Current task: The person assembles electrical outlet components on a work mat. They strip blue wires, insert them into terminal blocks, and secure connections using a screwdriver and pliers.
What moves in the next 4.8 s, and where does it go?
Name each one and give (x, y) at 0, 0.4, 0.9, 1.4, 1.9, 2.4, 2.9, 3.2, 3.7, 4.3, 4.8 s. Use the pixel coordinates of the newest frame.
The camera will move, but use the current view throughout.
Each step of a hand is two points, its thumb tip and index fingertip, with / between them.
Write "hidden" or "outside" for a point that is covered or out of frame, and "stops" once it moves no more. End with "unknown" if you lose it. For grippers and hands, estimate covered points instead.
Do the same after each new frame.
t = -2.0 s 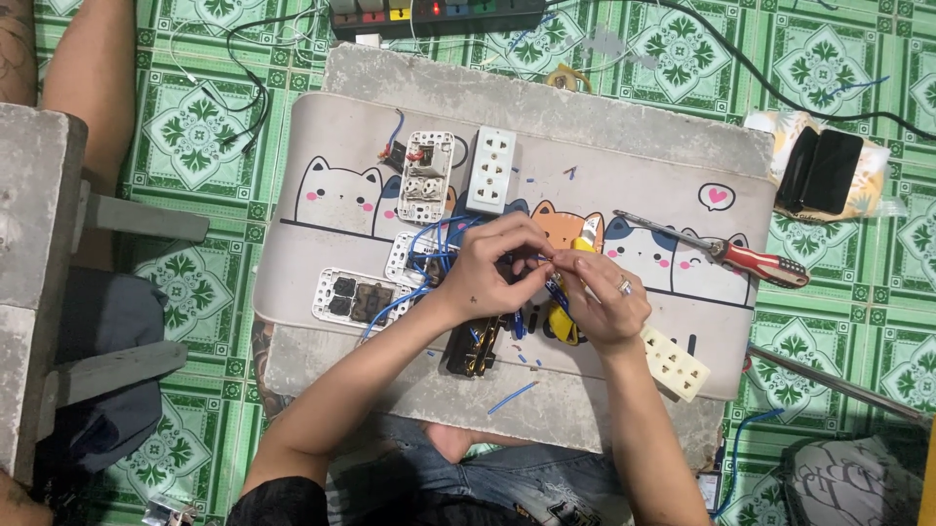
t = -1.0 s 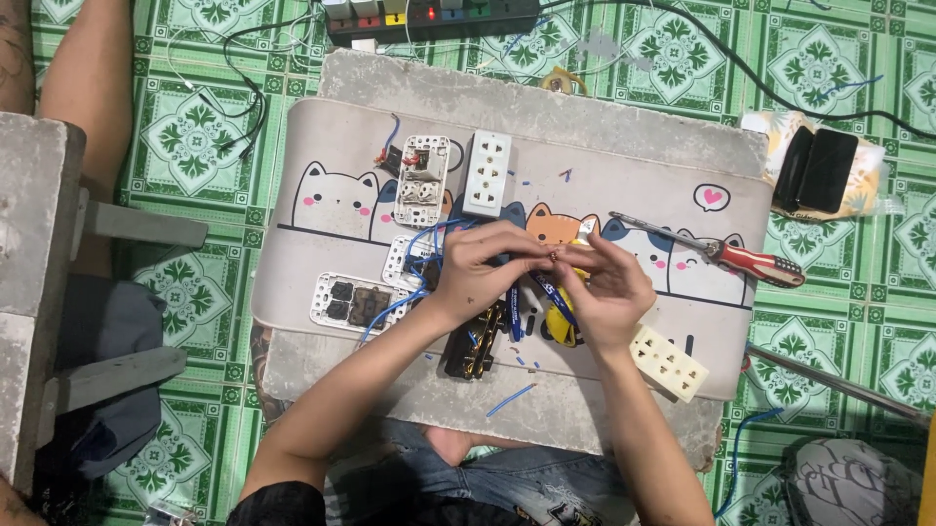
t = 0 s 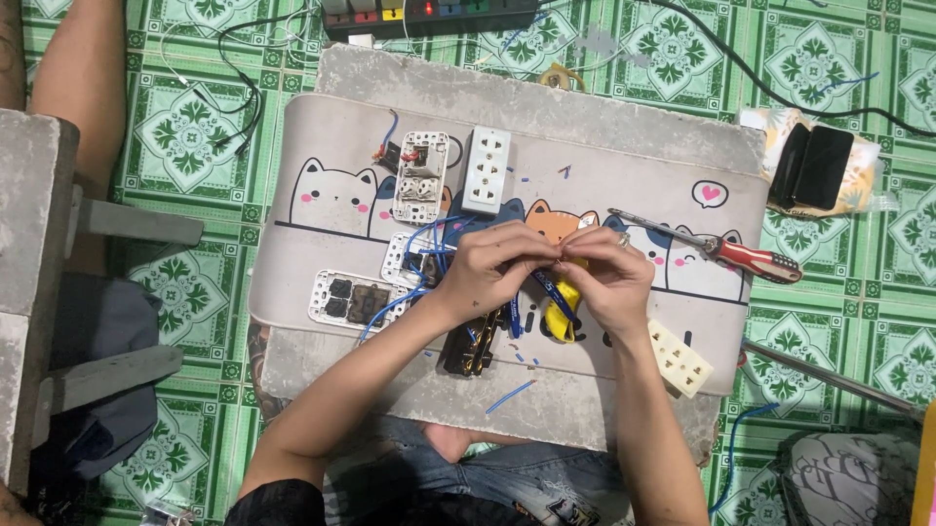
left hand: (547, 249)/(558, 257) (547, 249)/(557, 255) (546, 247)/(563, 251) (546, 244)/(560, 249) (539, 239)/(553, 251) (536, 235)/(548, 254) (538, 236)/(549, 253) (539, 240)/(546, 239) (543, 240)/(548, 220) (548, 253)/(560, 224) (546, 261)/(564, 226)
right hand: (557, 264)/(565, 250) (565, 262)/(572, 240) (561, 264)/(571, 239) (556, 263)/(571, 237) (557, 261)/(570, 245) (557, 258)/(572, 235) (555, 262)/(575, 236) (558, 259)/(580, 232) (557, 257)/(569, 232) (554, 246)/(550, 240) (552, 251)/(552, 252)

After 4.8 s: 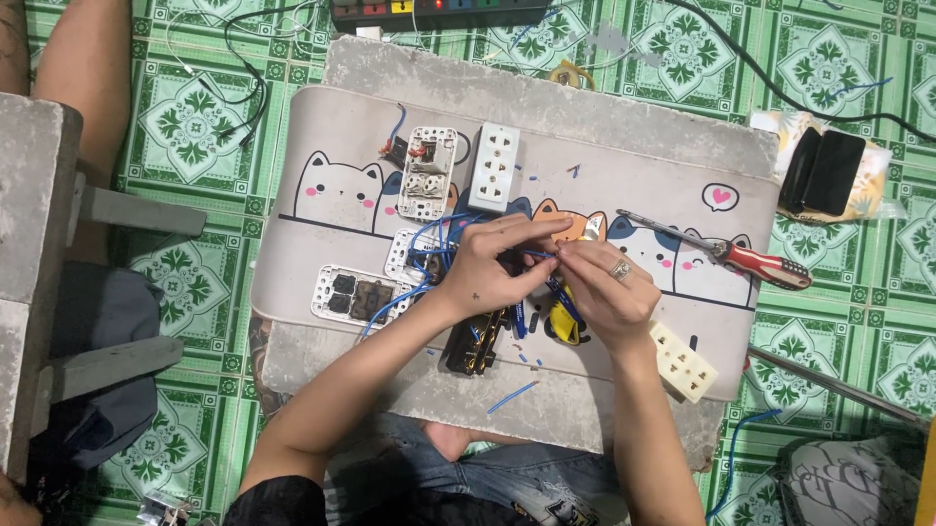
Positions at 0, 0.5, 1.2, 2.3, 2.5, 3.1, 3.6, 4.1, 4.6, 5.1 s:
blue wire with stripped end: (535, 256) (535, 259) (534, 264) (533, 265) (533, 267) (533, 263) (530, 263) (527, 264) (524, 263) (519, 266)
left hand: (551, 260)/(570, 225) (553, 264)/(575, 229) (550, 269)/(574, 243) (548, 272)/(573, 247) (546, 274)/(572, 250) (552, 261)/(575, 241) (555, 262)/(577, 243) (556, 265)/(569, 252) stops
right hand: (557, 250)/(557, 252) (558, 254)/(556, 260) (560, 255)/(552, 261) (559, 263)/(551, 267) (562, 264)/(554, 268) (566, 256)/(568, 259) stops

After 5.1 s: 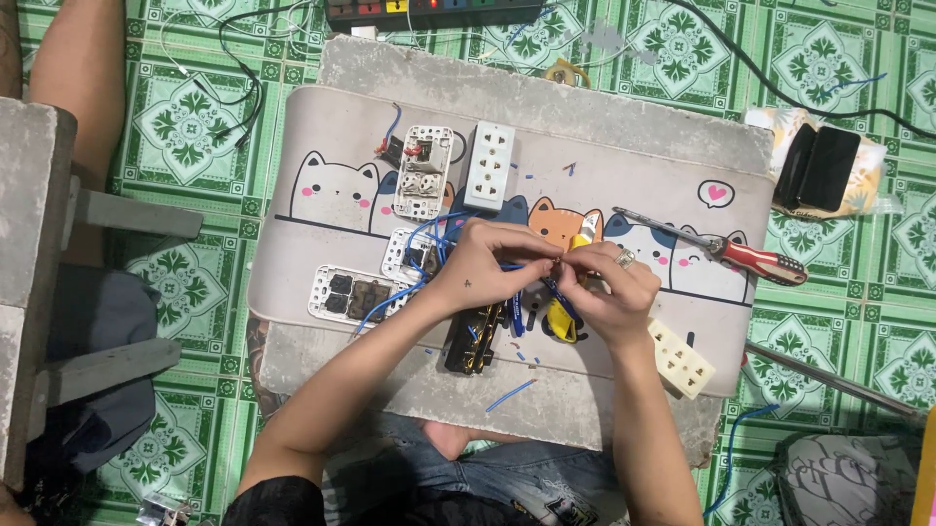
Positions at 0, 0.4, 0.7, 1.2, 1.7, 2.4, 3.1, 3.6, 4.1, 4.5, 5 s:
blue-handled pliers: (541, 292) (541, 292) (541, 292) (541, 292) (541, 292) (541, 292) (541, 292) (541, 292) (541, 292) (534, 296) (608, 292)
left hand: (546, 261)/(560, 250) (546, 261)/(560, 253) (546, 262)/(560, 255) (548, 264)/(560, 258) (550, 264)/(559, 256) (550, 269)/(558, 261) (552, 271)/(561, 268) (554, 274)/(556, 274) (548, 240)/(553, 238) (543, 242)/(551, 236) (543, 254)/(548, 253)
right hand: (561, 255)/(563, 259) (556, 262)/(562, 258) (563, 258)/(564, 255) (561, 260)/(568, 255) (560, 261)/(566, 252) (562, 260)/(564, 268) (568, 256)/(566, 268) (564, 262)/(568, 272) (535, 304)/(557, 294) (528, 328)/(545, 300) (594, 291)/(604, 241)

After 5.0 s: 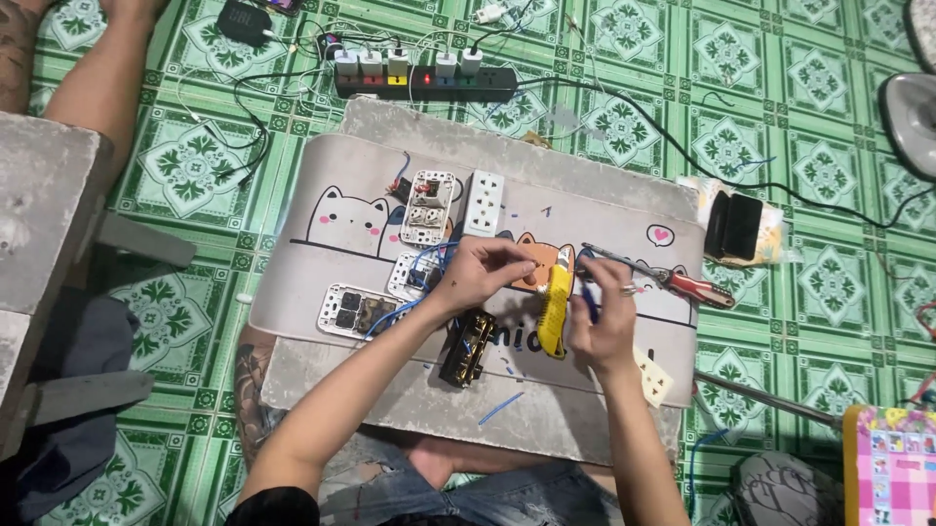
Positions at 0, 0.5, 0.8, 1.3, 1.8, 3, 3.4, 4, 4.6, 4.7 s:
blue-handled pliers: (588, 297) (567, 294) (567, 294) (568, 295) (569, 298) (567, 301) (562, 300) (563, 299) stops
right hand: (577, 293)/(583, 253) (549, 294)/(555, 257) (545, 292)/(555, 257) (550, 296)/(555, 257) (552, 300)/(552, 261) (552, 305)/(552, 271) (549, 300)/(545, 272) (547, 295)/(545, 270) stops

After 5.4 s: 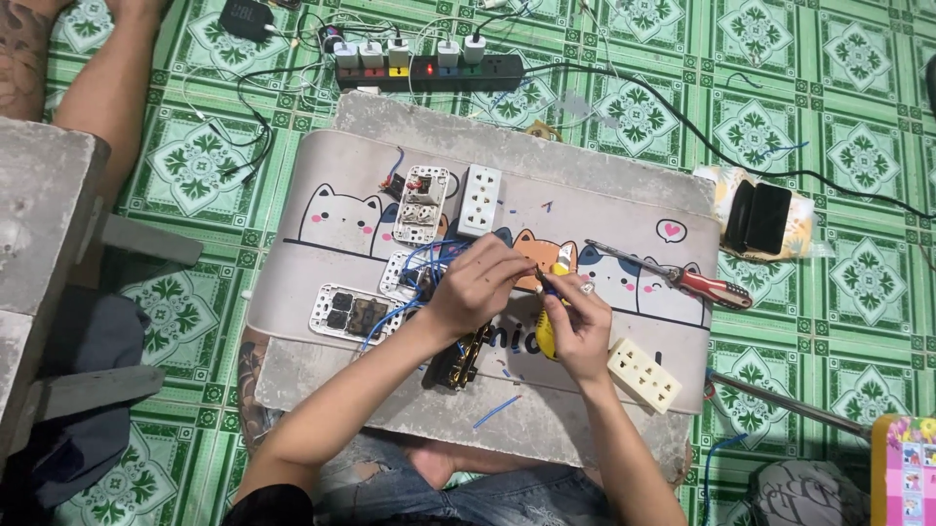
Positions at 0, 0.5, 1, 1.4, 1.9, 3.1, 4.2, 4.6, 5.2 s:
blue wire with stripped end: (500, 273) (500, 272) (497, 274) (507, 285) (512, 288) (509, 277) (499, 282) (497, 276) (495, 274)
left hand: (532, 259)/(534, 265) (523, 258)/(527, 260) (527, 282)/(529, 271) (542, 274)/(554, 281) (550, 281)/(548, 277) (544, 265)/(548, 270) (524, 265)/(531, 272) (514, 259)/(526, 264) (521, 257)/(523, 257)
right hand: (546, 293)/(538, 271) (547, 294)/(539, 274) (539, 297)/(539, 275) (548, 296)/(540, 275) (552, 298)/(549, 275) (556, 295)/(559, 261) (537, 298)/(544, 269) (538, 294)/(536, 271) (531, 289)/(544, 267)

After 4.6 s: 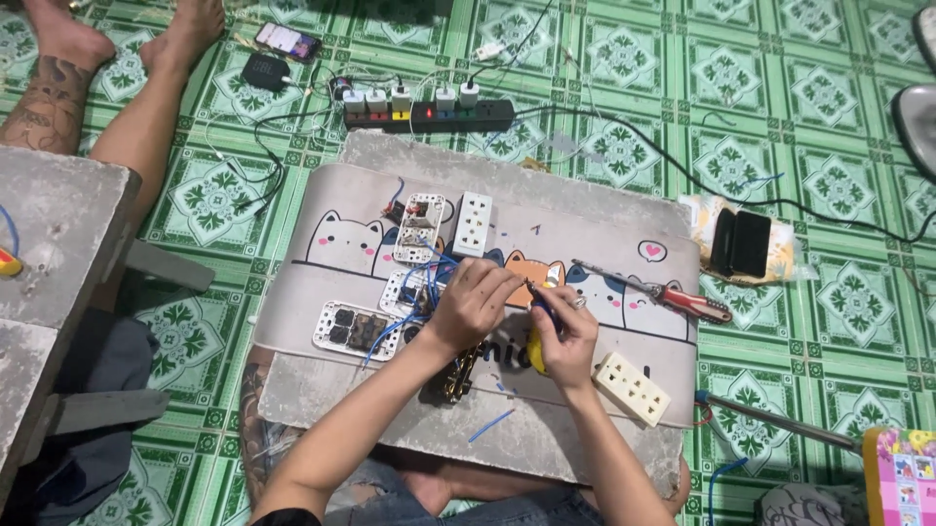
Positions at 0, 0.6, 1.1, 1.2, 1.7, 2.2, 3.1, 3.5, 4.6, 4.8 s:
blue-handled pliers: (547, 308) (546, 308) (530, 307) (528, 304) (527, 304) (526, 303) (524, 305) (526, 311) (524, 295) (525, 296)
blue wire with stripped end: (493, 288) (491, 285) (504, 301) (505, 300) (507, 306) (506, 308) (505, 316) (497, 309) (505, 313) (506, 311)
left hand: (507, 271)/(519, 277) (514, 270)/(516, 270) (528, 290)/(525, 292) (529, 293)/(526, 295) (527, 295)/(528, 298) (524, 300)/(527, 307) (531, 311)/(527, 314) (518, 295)/(520, 294) (523, 302)/(530, 312) (528, 302)/(533, 310)
right hand: (533, 307)/(531, 285) (528, 304)/(539, 283) (531, 299)/(531, 297) (531, 299)/(531, 299) (536, 303)/(533, 304) (537, 311)/(535, 310) (529, 323)/(530, 320) (568, 301)/(556, 299) (532, 321)/(539, 315) (537, 316)/(543, 315)

